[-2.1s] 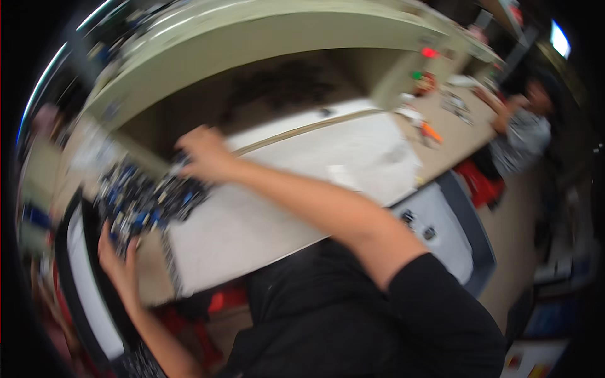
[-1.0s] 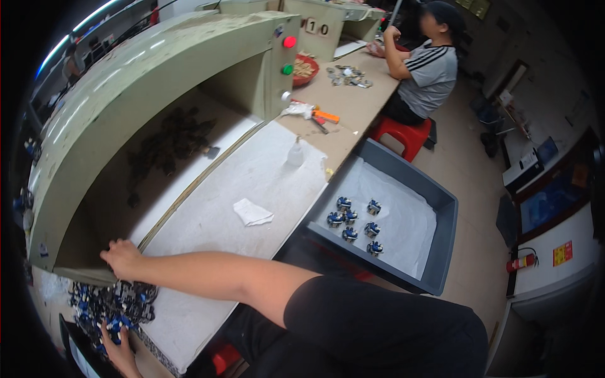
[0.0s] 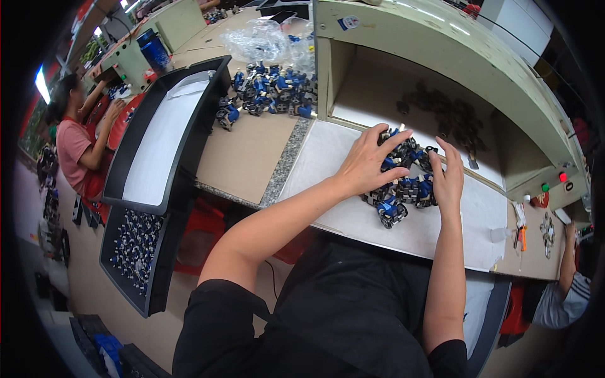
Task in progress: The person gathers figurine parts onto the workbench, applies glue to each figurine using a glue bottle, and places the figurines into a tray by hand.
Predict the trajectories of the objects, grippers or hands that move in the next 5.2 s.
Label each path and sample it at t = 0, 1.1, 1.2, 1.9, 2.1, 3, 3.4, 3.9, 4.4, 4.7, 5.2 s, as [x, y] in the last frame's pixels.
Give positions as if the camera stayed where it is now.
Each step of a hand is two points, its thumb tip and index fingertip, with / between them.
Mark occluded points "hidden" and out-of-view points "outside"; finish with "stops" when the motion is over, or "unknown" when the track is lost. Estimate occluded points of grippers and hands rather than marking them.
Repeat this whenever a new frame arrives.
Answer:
bunch of blue wheelchair figurines: [405, 177] [433, 176] [432, 176] [433, 184] stops
bunch of blue wheelchair figurines: [244, 99] [260, 102] [258, 107] [265, 127] [272, 132] [368, 141] [368, 141] [368, 141] [368, 141] hidden hidden
bunch of blue wheelchair figurines: [288, 93] [288, 93] [288, 93] [288, 93] [288, 93] [288, 93] [300, 100] [286, 113] [325, 140] [338, 141] [347, 141]
left hand: [403, 173]/[406, 134] [262, 109]/[250, 90] [261, 104]/[246, 81] [257, 105]/[258, 107] [266, 105]/[274, 110] [272, 55]/[270, 51] [319, 80]/[322, 81] [307, 82]/[307, 94] [302, 82]/[307, 80] [312, 88]/[311, 78] [286, 45]/[275, 22]
right hand: [433, 154]/[439, 140] [402, 204]/[384, 194] [389, 208]/[372, 190] [274, 158]/[292, 115] [269, 153]/[292, 109] [283, 160]/[307, 119] [285, 129]/[318, 121] [278, 129]/[317, 109] [310, 152]/[357, 131] [324, 155]/[361, 134] [291, 193]/[284, 164]

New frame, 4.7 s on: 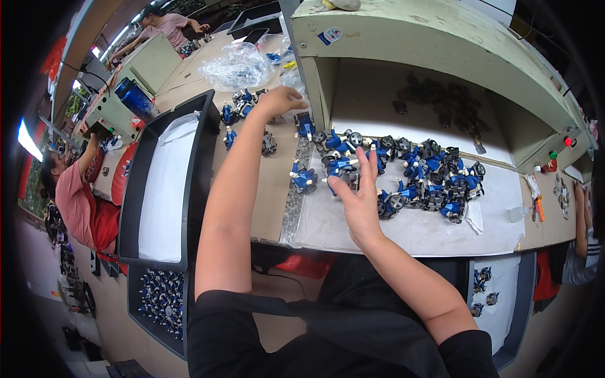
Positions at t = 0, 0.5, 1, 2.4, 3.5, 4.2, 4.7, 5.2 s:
blue wheelchair figurine: hidden hidden hidden [454, 208] [454, 208] [454, 214] [446, 224] [451, 221]
bunch of blue wheelchair figurines: [242, 115] [242, 115] [261, 125] [279, 146] [275, 152] stops
left hand: [301, 105]/[298, 95] [264, 67]/[247, 45] [265, 100]/[254, 96] [278, 117]/[262, 106] [403, 228]/[427, 207] [434, 241]/[440, 211] [438, 230]/[443, 217] [451, 227]/[468, 210]
right hand: [330, 178]/[362, 147] [305, 221]/[292, 195] [305, 237]/[295, 214] [378, 204]/[358, 186] [457, 221]/[466, 199] [445, 226]/[457, 205] [505, 229]/[515, 220] [520, 221]/[525, 215]

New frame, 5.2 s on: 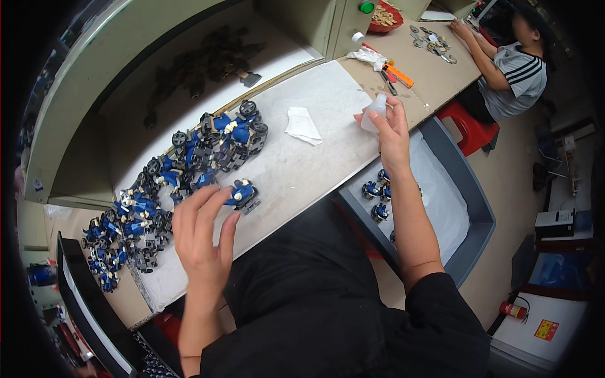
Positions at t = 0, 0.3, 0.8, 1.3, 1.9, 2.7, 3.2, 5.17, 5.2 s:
translucent glue bottle: [374, 113] [386, 131] [380, 113] [349, 115] [363, 112] [409, 84] [404, 98] [313, 235] [313, 235]
crumpled white tissue: [368, 59] [368, 59] [365, 79] [364, 64] [371, 64] [375, 57] stops
blue wheelchair figurine: [242, 195] [242, 195] [242, 195] [242, 195] [242, 195] [242, 195] [242, 195] [260, 203] [260, 203]
left hand: [235, 214]/[227, 190] [336, 79]/[346, 72] [366, 75]/[360, 76] [351, 70]/[353, 77] [361, 68]/[363, 70] [273, 76]/[276, 46] [247, 229]/[223, 194] [261, 228]/[240, 200] [260, 228]/[240, 200]
right hand: [371, 111]/[378, 97] [391, 116]/[385, 103] [392, 94]/[381, 91] [356, 87]/[345, 93] [372, 81]/[358, 88] [403, 85]/[409, 79] [395, 100]/[396, 86] [299, 246]/[313, 229] [298, 246]/[312, 229]

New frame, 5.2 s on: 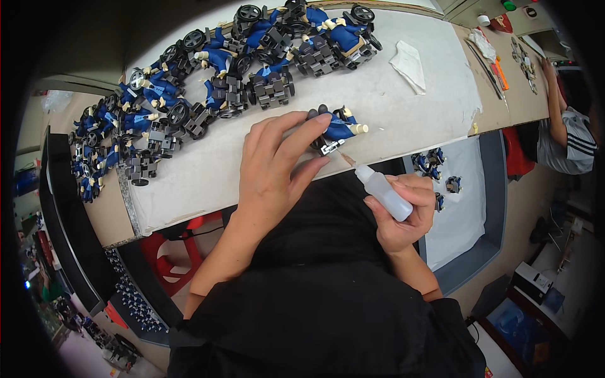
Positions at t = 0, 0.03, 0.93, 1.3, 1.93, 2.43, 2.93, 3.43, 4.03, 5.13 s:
translucent glue bottle: [384, 193] [384, 193] [468, 164] [476, 149] [475, 111] [470, 78] [464, 74] [469, 86] [464, 107] [475, 120]
crumpled white tissue: [482, 44] [482, 44] [482, 44] [482, 44] [489, 41] [494, 46] [493, 57] [491, 61] [469, 65] [478, 50]
blue wheelchair figurine: [336, 129] [336, 129] [322, 122] [316, 118] stops
left hand: [317, 159]/[320, 116] [317, 159]/[320, 116] [392, 74]/[403, 63] [407, 67]/[408, 61] [487, 39]/[477, 39] [482, 34]/[480, 43] [480, 42]/[478, 43] [482, 50]/[482, 49] [475, 55]/[472, 58] [483, 36]/[484, 35]
right hand: [359, 198]/[394, 187] [358, 198]/[392, 187] [464, 166]/[477, 151] [477, 140]/[482, 121] [500, 81]/[490, 73] [484, 56]/[468, 53] [478, 52]/[463, 51] [483, 58]/[471, 59] [478, 79]/[463, 79] [495, 106]/[486, 103]

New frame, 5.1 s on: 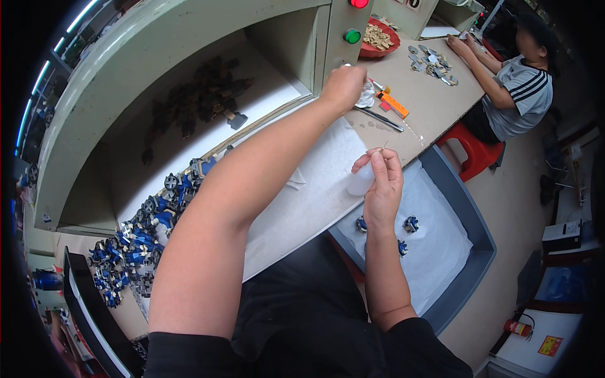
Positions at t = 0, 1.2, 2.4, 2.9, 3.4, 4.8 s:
translucent glue bottle: [361, 180] [323, 263] [289, 276] stops
crumpled white tissue: [365, 94] [344, 104] stops
left hand: [359, 80]/[362, 77] [247, 257]/[214, 229] [246, 263]/[226, 245] [247, 264]/[228, 245] unknown
right hand: [376, 153]/[368, 156] [319, 273]/[320, 251] [280, 283]/[292, 272] stops

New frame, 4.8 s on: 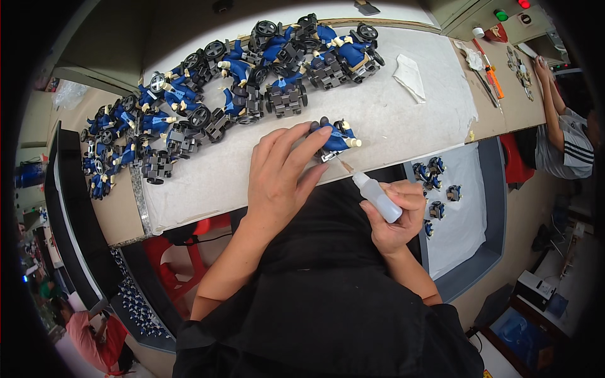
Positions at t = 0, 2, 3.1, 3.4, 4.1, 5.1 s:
translucent glue bottle: [377, 197] [378, 199] [422, 58] [428, 80] [439, 143] [368, 176]
blue wheelchair figurine: [335, 138] [331, 137] [326, 141] [319, 138] [322, 137] [324, 137]
small flat gray part: hidden hidden hidden hidden [393, 129] [330, 155]
left hand: [317, 166]/[322, 129] [319, 168]/[315, 121] [320, 172]/[313, 113] stops
right hand: [358, 203]/[388, 195] [358, 204]/[385, 194] [403, 66]/[412, 48] outside [404, 134]/[409, 124] [348, 159]/[343, 151]

